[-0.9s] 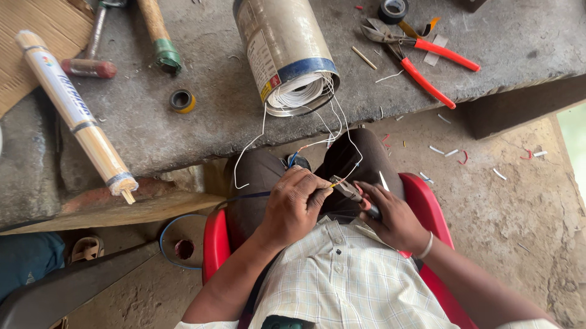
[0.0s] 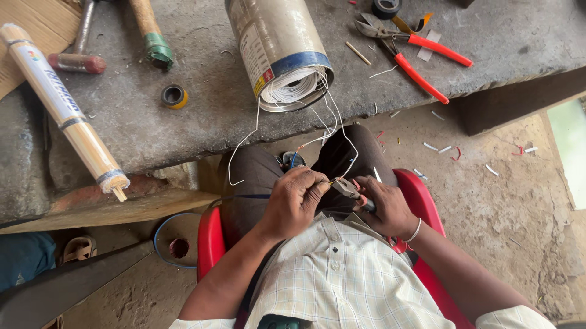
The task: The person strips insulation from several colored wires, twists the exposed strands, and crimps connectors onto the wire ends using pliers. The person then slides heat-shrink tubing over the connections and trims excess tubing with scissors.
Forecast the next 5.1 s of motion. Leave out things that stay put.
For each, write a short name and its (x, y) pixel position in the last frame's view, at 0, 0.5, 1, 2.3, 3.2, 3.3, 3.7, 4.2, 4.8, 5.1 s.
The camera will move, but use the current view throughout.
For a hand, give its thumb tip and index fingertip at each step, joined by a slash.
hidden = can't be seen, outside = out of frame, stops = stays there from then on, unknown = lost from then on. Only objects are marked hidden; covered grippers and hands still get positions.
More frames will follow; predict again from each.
pliers with black and red handles: (357, 196) (362, 198) (391, 108) (382, 84) stops
blue cable with colored wires spliced to white leads: (330, 182) (332, 183) (296, 180) (299, 192) (302, 193) (303, 189) (303, 186) (269, 161) (264, 165) (271, 177)
white lead wire with hooked end: (244, 141) (244, 141) (244, 141) (244, 141) (244, 141) (244, 141) (244, 141) (249, 141) (255, 142) (259, 147)
left hand: (327, 184)/(326, 184) (330, 186)/(327, 180) (294, 196)/(288, 179) (294, 196)/(278, 176) (301, 199)/(295, 186) (299, 195)/(295, 188) (299, 194)/(294, 179) (260, 135)/(258, 102) (249, 167)/(247, 149) (255, 165)/(252, 154)
right hand: (357, 208)/(356, 181) (367, 216)/(366, 189) (401, 142)/(402, 103) (302, 178)/(302, 179) (312, 182)/(309, 183) (320, 176)/(318, 176) (318, 188)/(318, 181) (323, 171)/(325, 166) (263, 180)/(255, 166) (277, 169)/(267, 173)

